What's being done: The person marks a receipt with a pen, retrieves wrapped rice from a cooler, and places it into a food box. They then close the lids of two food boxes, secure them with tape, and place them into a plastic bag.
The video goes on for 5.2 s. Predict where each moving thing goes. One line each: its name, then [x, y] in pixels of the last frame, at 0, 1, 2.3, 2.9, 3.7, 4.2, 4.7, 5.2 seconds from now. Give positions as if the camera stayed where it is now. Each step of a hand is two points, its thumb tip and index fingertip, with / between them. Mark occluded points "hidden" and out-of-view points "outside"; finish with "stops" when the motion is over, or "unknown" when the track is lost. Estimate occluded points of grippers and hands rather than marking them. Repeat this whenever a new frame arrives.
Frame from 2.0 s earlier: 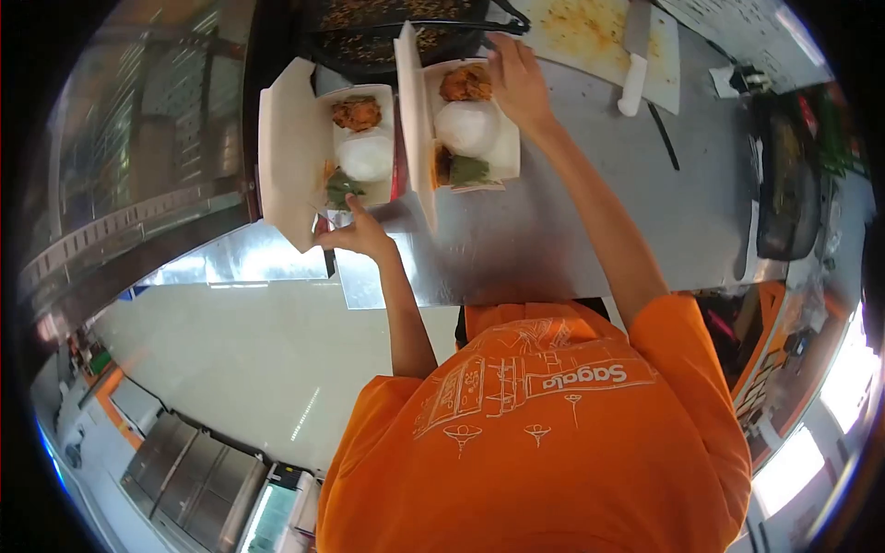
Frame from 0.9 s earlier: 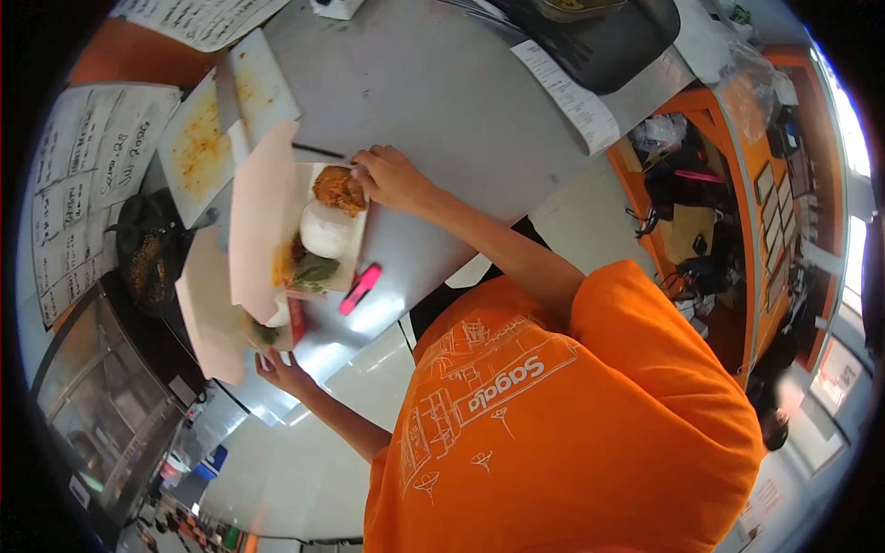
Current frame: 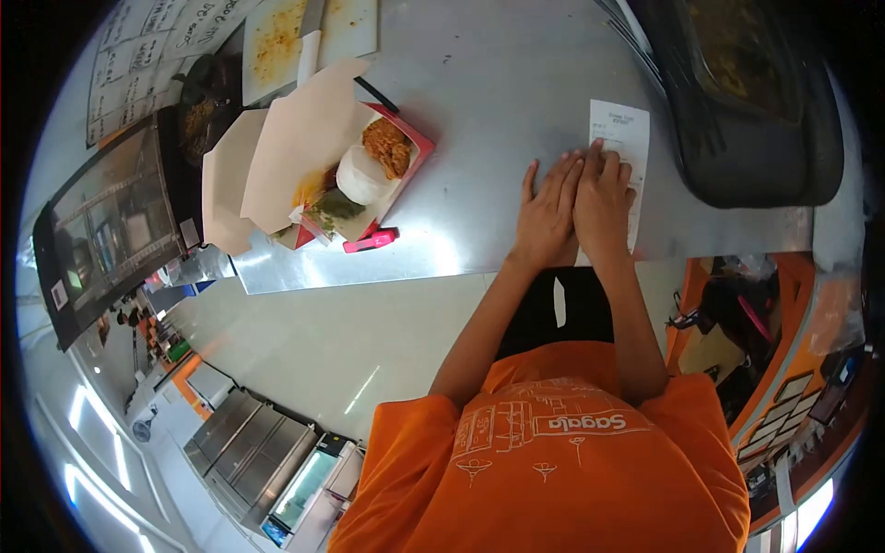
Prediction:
printed paper receipt: [617, 166] [458, 135] [470, 168] [471, 161] [480, 164] stops
black pen: [376, 94] [376, 78] [521, 177] [537, 183] [548, 193] [541, 201] [545, 205] [550, 211]
left hand: [587, 213]/[580, 164] [470, 188]/[464, 151] [505, 197]/[462, 153] [504, 195]/[461, 153] [504, 200]/[481, 167] [499, 199]/[477, 189] [500, 199]/[477, 189] [506, 203]/[474, 189]
right hand: [580, 179]/[598, 146] [368, 71]/[358, 84] [474, 145]/[477, 150] [499, 146]/[498, 157] [515, 155]/[511, 163] [504, 161]/[506, 168] [507, 162]/[511, 171] [514, 169]/[518, 180]

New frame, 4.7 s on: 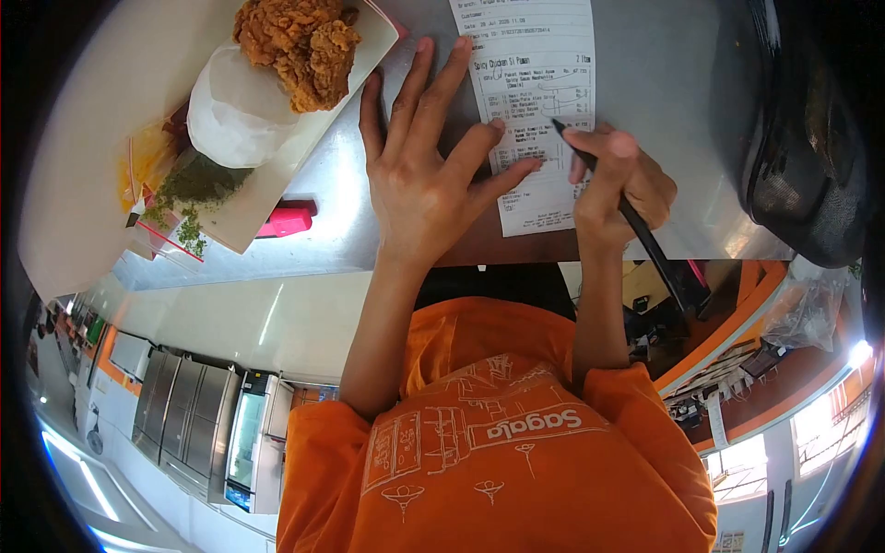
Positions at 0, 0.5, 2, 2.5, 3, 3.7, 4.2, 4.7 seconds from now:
white and red cardboard food box: [123, 169] [123, 169] [123, 169] [123, 169] [123, 169] [123, 169] [123, 169] [86, 196]
printed paper receipt: [534, 111] [536, 114] [545, 135] [547, 134] [546, 131] [523, 94] [413, 221] [164, 385]
black pen: [622, 207] [623, 218] [619, 243] [619, 246] [630, 254] [621, 231] [527, 185] [210, 415]
rice ball in plain white wrapper: [144, 171] [144, 171] [144, 171] [144, 171] [144, 171] [144, 171] [144, 171] [121, 202]
left hand: [525, 164]/[489, 142] [535, 173]/[484, 142] [535, 179]/[484, 140] [534, 180]/[483, 143] [531, 180]/[482, 141] [534, 209]/[486, 147] [443, 247]/[430, 230] [108, 270]/[85, 264]
right hand: [622, 140]/[575, 130] [626, 155]/[582, 149] [622, 187]/[580, 173] [620, 188]/[579, 178] [645, 199]/[593, 185] [623, 162]/[593, 157] [593, 154]/[535, 110] [118, 248]/[97, 216]

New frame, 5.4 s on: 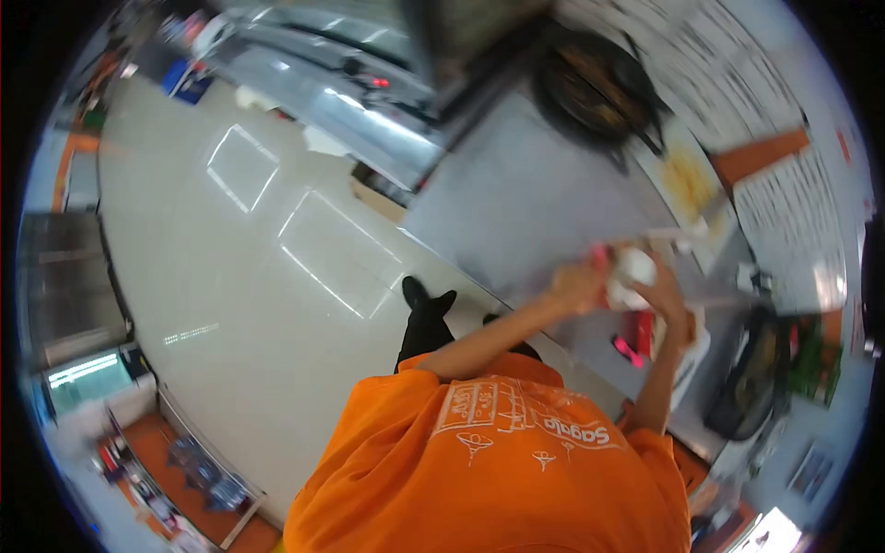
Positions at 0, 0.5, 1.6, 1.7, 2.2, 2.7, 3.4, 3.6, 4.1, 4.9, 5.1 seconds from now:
rice ball in plain white wrapper: [632, 276] [258, 168] [169, 42] [168, 32] outside outside outside outside outside hidden hidden
rice ball in red-printed wrapper: hidden hidden hidden hidden hidden hidden outside outside outside hidden [145, 18]
teal plastic scoop: hidden hidden outside outside [221, 20] stops
left hand: [604, 299]/[597, 265] [219, 171]/[258, 165] [157, 43]/[172, 33] [157, 34]/[172, 24] outside outside outside outside outside outside [133, 29]/[133, 32]
right hand: [628, 286]/[640, 252] [240, 197]/[242, 147] outside outside outside unknown

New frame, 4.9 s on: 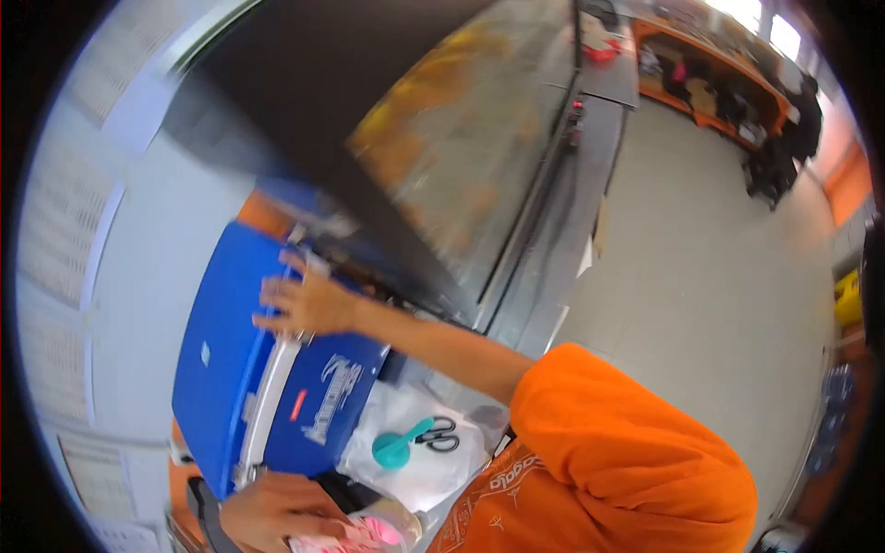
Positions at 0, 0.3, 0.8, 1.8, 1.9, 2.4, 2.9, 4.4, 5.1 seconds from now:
rice ball in red-printed wrapper: [332, 541] [558, 331] [678, 133] [615, 41] [609, 41] [601, 39] [588, 46] [596, 53] [596, 53]
blue cooler with hinged lid: [270, 359] [339, 354] [339, 354] hidden hidden hidden hidden hidden hidden
left hand: [326, 548]/[336, 529] [551, 481]/[588, 427] [659, 122]/[664, 131] [612, 34]/[604, 43] [607, 34]/[598, 42] [598, 33]/[593, 40] [587, 45]/[582, 46] [607, 38]/[603, 37] [602, 38]/[598, 39]
right hand: [272, 329]/[251, 317] [418, 371]/[414, 356] [680, 149]/[673, 150] [617, 19]/[614, 19] [598, 25]/[596, 26] [587, 38]/[583, 40] [580, 43]/[573, 46] [599, 30]/[591, 24] [598, 28]/[590, 24]

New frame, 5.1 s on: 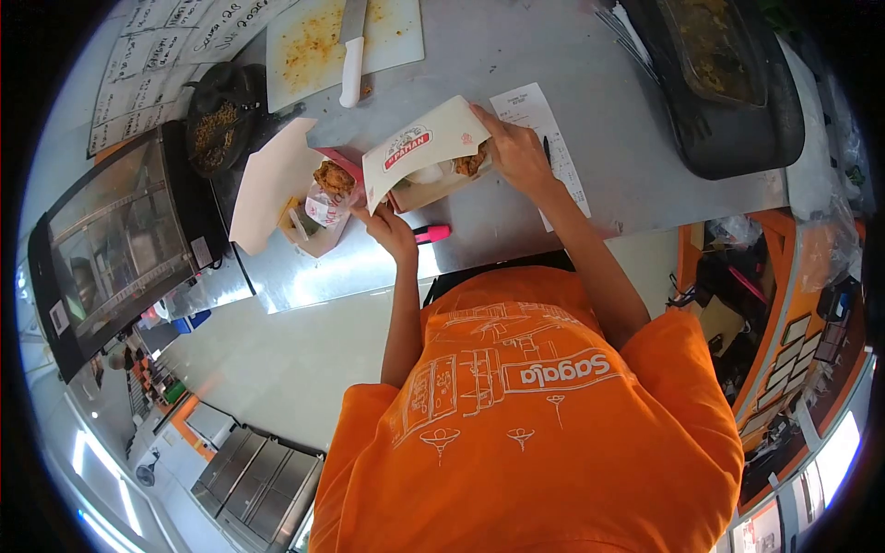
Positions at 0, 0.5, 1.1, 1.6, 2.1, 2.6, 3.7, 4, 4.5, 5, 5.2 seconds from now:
white and red cardboard food box: [429, 159] [426, 160] [426, 155] [424, 153] [424, 149] [426, 149] [432, 143] stops
piece of clear tape: hidden hidden hidden hidden hidden hidden outside outside [444, 180] [449, 177] [447, 171]
left hand: [373, 199]/[354, 195] [394, 196]/[374, 182] [415, 204]/[389, 172] [416, 197]/[423, 163] [415, 189]/[430, 166] [429, 194]/[433, 180] [439, 176]/[440, 171] [441, 177]/[436, 173] [434, 181]/[432, 174] [433, 180]/[441, 165] [433, 179]/[439, 162]
right hand: [492, 136]/[474, 104] [480, 159]/[476, 114] [474, 183]/[472, 131] [469, 179]/[447, 150] [479, 167]/[450, 155] [477, 175]/[459, 159] outside outside [450, 180]/[449, 191] [453, 178]/[455, 187] [450, 174]/[456, 177]

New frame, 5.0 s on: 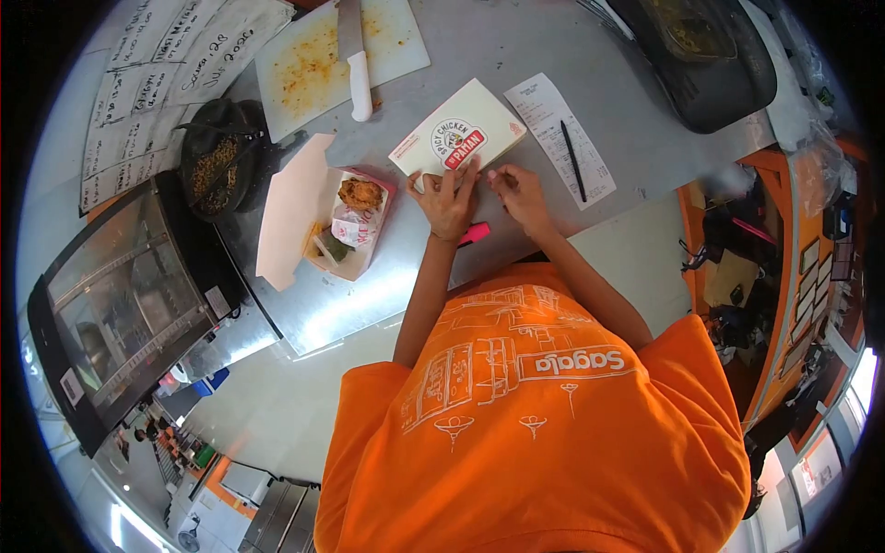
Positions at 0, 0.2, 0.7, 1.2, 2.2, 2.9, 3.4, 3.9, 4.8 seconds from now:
white and red cardboard food box: [335, 221] [335, 221] [335, 221] [332, 246] [334, 235] [342, 230] [341, 224] [343, 212] [338, 195]
left hand: [470, 177]/[477, 159] [469, 176]/[475, 157] [274, 271]/[252, 289] [280, 299]/[279, 292] [301, 279]/[284, 266] [331, 283]/[308, 264] [325, 274]/[299, 247] [333, 261]/[329, 237] [329, 237]/[338, 207]
right hand: [488, 172]/[489, 181] [484, 169]/[488, 172] [324, 172]/[307, 147] [344, 238]/[335, 234] [358, 227]/[347, 223] [362, 261]/[339, 229] [362, 251]/[336, 230] [363, 240]/[336, 230] [364, 217]/[338, 204]

